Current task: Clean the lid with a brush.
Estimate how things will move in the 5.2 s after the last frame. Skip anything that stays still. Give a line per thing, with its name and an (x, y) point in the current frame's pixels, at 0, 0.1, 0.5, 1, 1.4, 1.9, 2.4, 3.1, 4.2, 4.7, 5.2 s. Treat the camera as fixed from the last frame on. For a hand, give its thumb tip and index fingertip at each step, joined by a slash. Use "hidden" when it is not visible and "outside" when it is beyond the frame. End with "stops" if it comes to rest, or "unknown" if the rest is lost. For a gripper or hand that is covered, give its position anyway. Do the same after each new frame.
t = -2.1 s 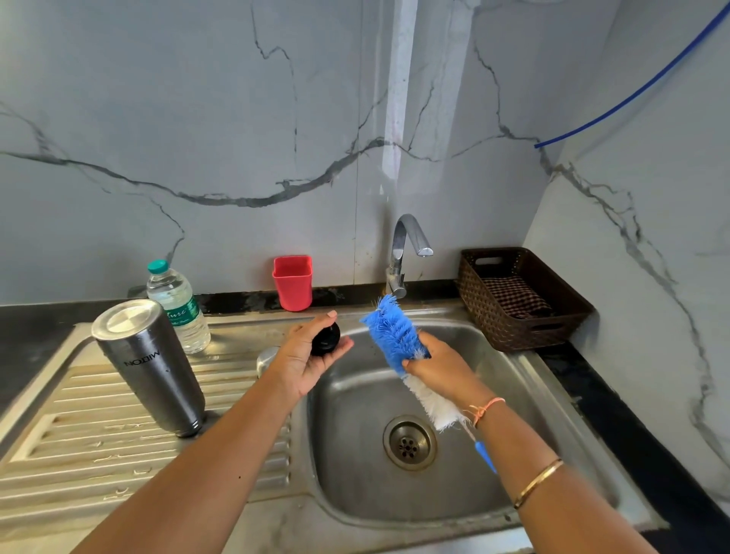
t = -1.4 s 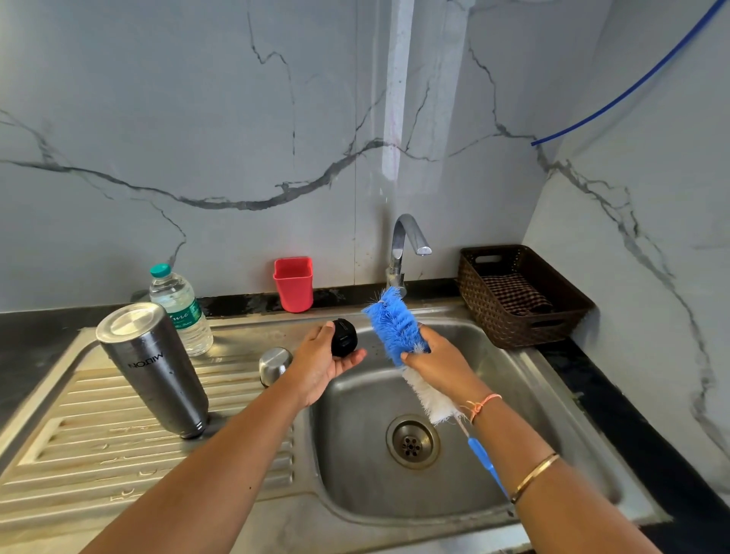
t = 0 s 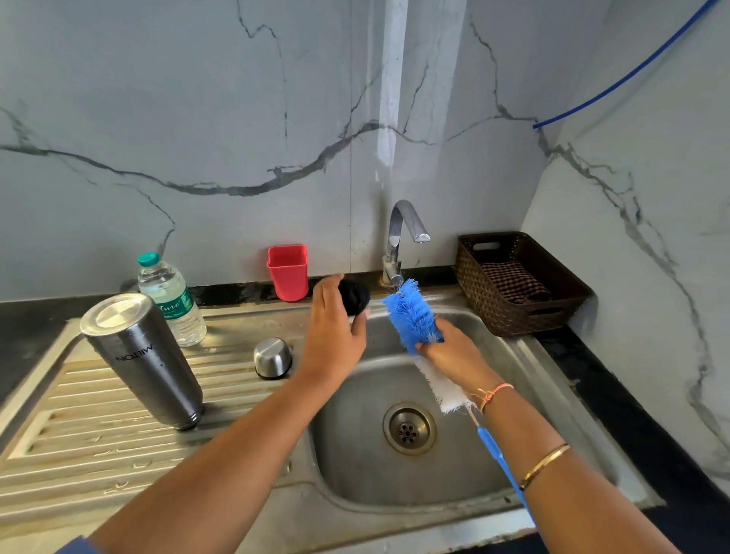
black thermos stopper: (352, 297) (359, 356) (345, 377) (243, 390) (243, 397) (241, 400) (228, 399) stops
steel thermos cup lid: (271, 358) (271, 358) (271, 358) (271, 358) (271, 358) (271, 358) (271, 358) (271, 358) (284, 325) (278, 319) (276, 315)
blue and white bottle brush: (439, 375) (440, 377) (431, 383) (410, 390) (406, 389) (408, 390) (401, 392) (339, 353) (344, 250) (319, 225) (342, 219)
left hand: (362, 315)/(341, 282) (364, 359)/(353, 329) (356, 390)/(337, 361) (251, 398)/(227, 380) (246, 407)/(229, 383) (244, 417)/(225, 371) (282, 407)/(251, 365) (348, 385)/(346, 397) (296, 329)/(269, 318) (289, 315)/(267, 314) (288, 307)/(266, 309)
right hand: (417, 341)/(414, 319) (418, 343)/(415, 326) (409, 350)/(404, 332) (384, 356)/(384, 339) (382, 358)/(380, 341) (383, 358)/(381, 339) (376, 359)/(377, 345) (333, 321)/(345, 301) (308, 239)/(302, 222) (300, 243)/(301, 243) (313, 221)/(311, 220)

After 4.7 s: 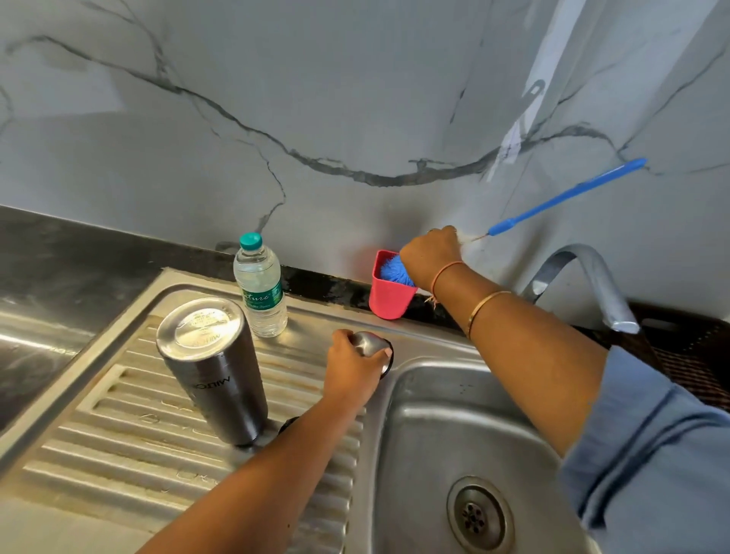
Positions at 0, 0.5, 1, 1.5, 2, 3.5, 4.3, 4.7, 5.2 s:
steel thermos cup lid: (372, 351) (373, 349) (374, 346) (381, 342) (430, 351) (459, 335) (453, 318) (445, 323) (441, 319)
blue and white bottle brush: (452, 244) (491, 251) (493, 276) (511, 367) (568, 491) (513, 481) (508, 474) (498, 467) (525, 447)
left hand: (385, 347)/(359, 336) (389, 342)/(362, 334) (373, 332)/(368, 339) (370, 327)/(391, 342) (469, 338)/(447, 332) (493, 333)/(468, 319) (489, 313)/(460, 308) (482, 318)/(458, 307) (473, 308)/(447, 305)
right hand: (422, 260)/(421, 259) (451, 244)/(447, 239) (456, 251)/(451, 234) (483, 323)/(475, 291) (501, 445)/(486, 376) (470, 399)/(469, 381) (475, 390)/(467, 373) (464, 400)/(462, 379) (472, 402)/(487, 334)

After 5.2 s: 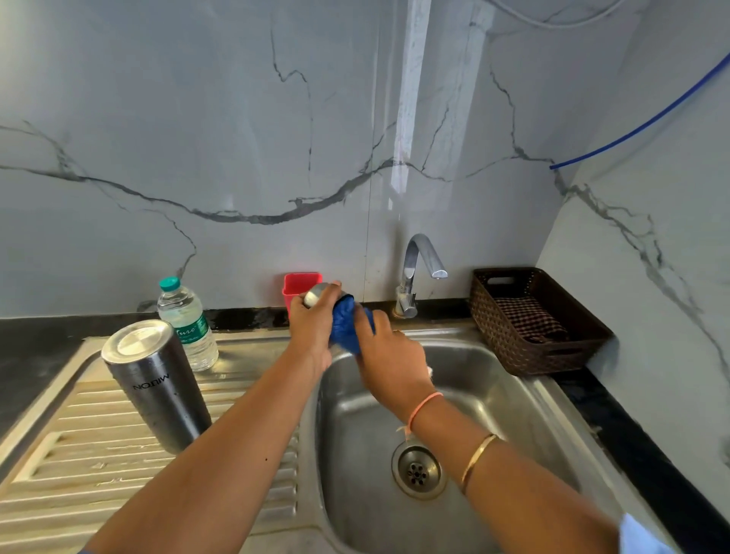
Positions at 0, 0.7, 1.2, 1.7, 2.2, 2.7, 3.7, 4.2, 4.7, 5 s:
steel thermos cup lid: (323, 298) (321, 326) (330, 350) (338, 351) (343, 332) (353, 326) (358, 303) (354, 322) (346, 308) (346, 320)
blue and white bottle brush: (397, 367) (421, 392) (411, 382) (402, 374) (409, 386) (410, 378) (427, 370) (407, 363) (424, 366) (412, 372)
left hand: (341, 285)/(327, 290) (336, 317)/(331, 319) (330, 341)/(337, 338) (330, 340)/(345, 345) (360, 336)/(361, 317) (357, 309)/(365, 305) (338, 286)/(350, 292) (357, 311)/(361, 305) (330, 303)/(336, 301) (341, 310)/(347, 310)
right hand: (358, 350)/(355, 300) (379, 365)/(379, 350) (372, 364)/(364, 306) (372, 351)/(356, 309) (347, 352)/(359, 308) (357, 335)/(376, 297) (392, 320)/(389, 313) (380, 321)/(383, 295) (397, 321)/(394, 301) (383, 327)/(380, 302)

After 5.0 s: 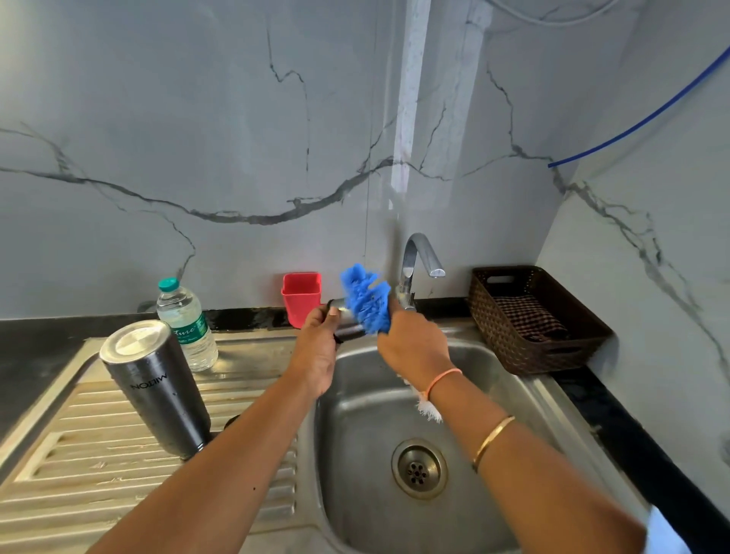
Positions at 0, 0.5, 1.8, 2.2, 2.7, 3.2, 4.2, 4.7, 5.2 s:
steel thermos cup lid: (343, 320) (328, 307) (331, 326) (331, 342) (318, 373) (283, 376) (276, 386) stops
blue and white bottle brush: (409, 371) (416, 389) (411, 394) (414, 410) (430, 427) (422, 431) (395, 411) (352, 345) (353, 303)
left hand: (338, 309)/(345, 309) (315, 301)/(319, 299) (349, 324)/(346, 312) (350, 337)/(334, 331) (336, 386)/(305, 361) (293, 380)/(269, 363) (364, 338)/(353, 352) (300, 314)/(303, 318) (353, 323)/(356, 275)
right hand: (381, 326)/(377, 302) (382, 342)/(378, 320) (381, 346)/(380, 323) (384, 356)/(393, 332) (403, 376)/(410, 359) (393, 379)/(401, 367) (342, 392)/(358, 363) (392, 394)/(390, 338) (371, 329)/(360, 326)

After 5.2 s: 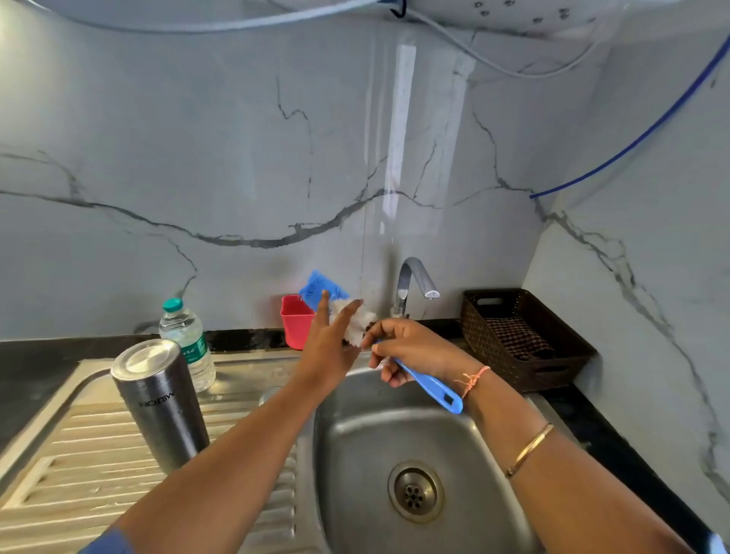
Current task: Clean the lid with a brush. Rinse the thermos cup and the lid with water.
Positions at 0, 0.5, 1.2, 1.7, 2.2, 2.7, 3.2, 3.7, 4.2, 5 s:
blue and white bottle brush: (356, 322) (340, 307) (304, 278) (306, 288) (309, 283) stops
steel thermos bottle: (163, 403) (163, 403) (163, 403) (163, 403) (163, 403) (163, 403) (163, 403) (163, 403) (169, 413) (298, 423)
left hand: (353, 343)/(356, 296) (350, 315)/(337, 292) (285, 339)/(273, 310) (288, 342)/(270, 317) (292, 341)/(277, 321) (291, 344)/(276, 324) (288, 341)/(277, 321) (220, 417)/(222, 396) (154, 484)/(156, 477) (228, 451)/(247, 467)
right hand: (373, 347)/(362, 344) (328, 284)/(328, 281) (301, 248)/(305, 249) (303, 257)/(310, 252) (305, 261)/(317, 255) (309, 281)/(331, 262) (300, 298)/(306, 291) (195, 388)/(199, 342) (116, 406)/(162, 334) (306, 404)/(323, 357)

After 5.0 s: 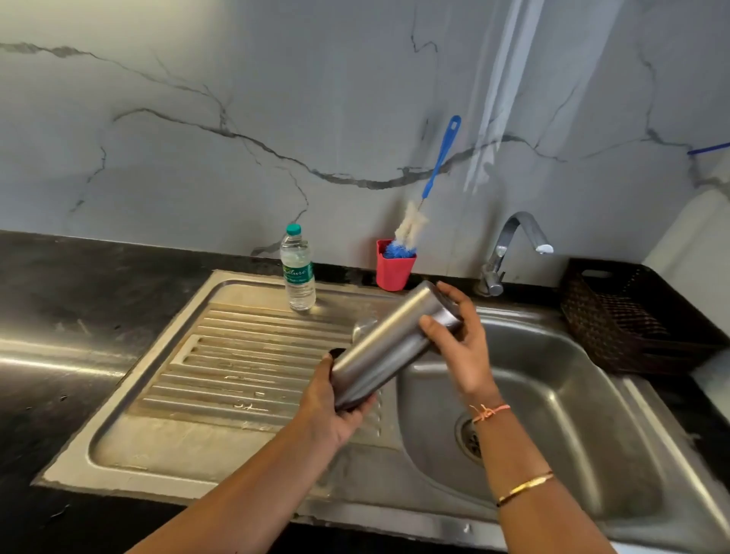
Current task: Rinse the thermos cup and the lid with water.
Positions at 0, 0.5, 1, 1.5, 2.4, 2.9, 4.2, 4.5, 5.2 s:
steel thermos bottle: (394, 346) (493, 361) (499, 348) (486, 327) (499, 335) (502, 338) (510, 327) (510, 312) (502, 324)
left hand: (339, 353)/(349, 371) (483, 318)/(436, 322) (523, 305)/(494, 289) (519, 291)/(495, 270) (537, 302)/(522, 278) (535, 302)/(519, 279) (554, 291)/(537, 271) (551, 298)/(544, 272) (540, 280)/(518, 267)
right hand: (418, 322)/(433, 286) (551, 388)/(548, 363) (530, 324)/(529, 323) (499, 270)/(497, 274) (500, 268)/(499, 278) (496, 269)/(495, 274) (499, 331)/(506, 296) (498, 322)/(513, 291) (497, 323)/(499, 298)

